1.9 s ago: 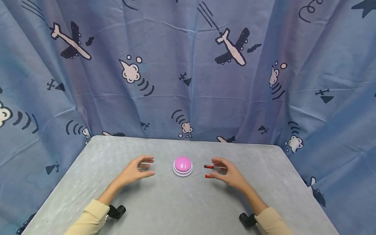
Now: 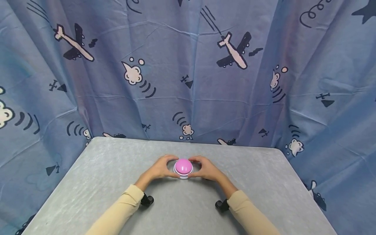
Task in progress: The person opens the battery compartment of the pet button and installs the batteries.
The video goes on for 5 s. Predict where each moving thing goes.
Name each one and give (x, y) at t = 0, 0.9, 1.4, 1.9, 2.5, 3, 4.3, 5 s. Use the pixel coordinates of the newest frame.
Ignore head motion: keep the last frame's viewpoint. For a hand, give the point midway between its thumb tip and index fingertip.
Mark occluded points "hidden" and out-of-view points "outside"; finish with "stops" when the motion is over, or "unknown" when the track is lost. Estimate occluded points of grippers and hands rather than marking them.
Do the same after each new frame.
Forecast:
left hand: (185, 167) (189, 166) (191, 164) (190, 166) (192, 169) (193, 167) (193, 167) (189, 171)

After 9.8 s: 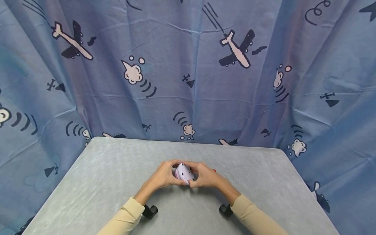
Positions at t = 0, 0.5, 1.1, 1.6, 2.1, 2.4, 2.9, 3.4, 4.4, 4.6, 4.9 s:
white battery cover: (187, 176) (185, 175) (184, 176) (187, 174) (189, 168) (192, 168) (205, 169) (219, 172) (231, 185) stops
right hand: (191, 172) (192, 172) (190, 176) (193, 175) (199, 169) (202, 169) (214, 171) (228, 173) (240, 182) (240, 178) (240, 173)

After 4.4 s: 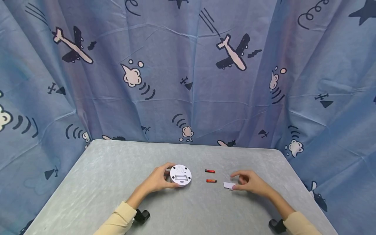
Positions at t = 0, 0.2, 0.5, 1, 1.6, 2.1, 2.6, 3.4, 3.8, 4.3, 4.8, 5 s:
red and black battery: (210, 171) (210, 171) (210, 171) (210, 171) (210, 171) (211, 171) (215, 171) (206, 168) (196, 167) (189, 170) (184, 177) (183, 177)
right hand: (238, 182) (238, 178) (238, 173) (231, 170) (218, 170) (219, 173) (223, 172) (215, 170) (205, 169) (198, 172) (194, 176) (192, 176)

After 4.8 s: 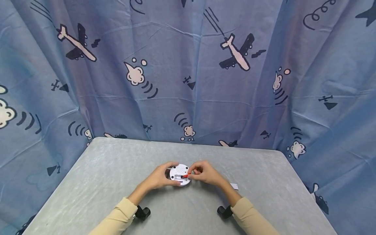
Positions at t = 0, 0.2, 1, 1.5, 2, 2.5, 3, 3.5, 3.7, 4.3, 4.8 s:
right hand: (195, 175) (194, 176) (195, 170) (190, 172) (190, 171) (191, 169) (213, 163) (222, 171) (222, 176) (216, 181) (217, 181)

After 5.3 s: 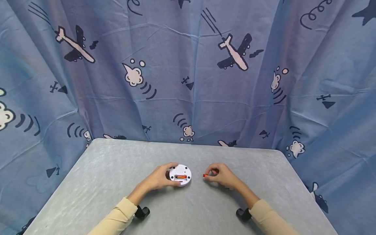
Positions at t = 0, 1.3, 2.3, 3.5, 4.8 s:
red and black battery: (207, 174) (185, 168) (179, 175) (181, 179) (181, 180)
right hand: (211, 177) (191, 170) (184, 177) (189, 178) (184, 184)

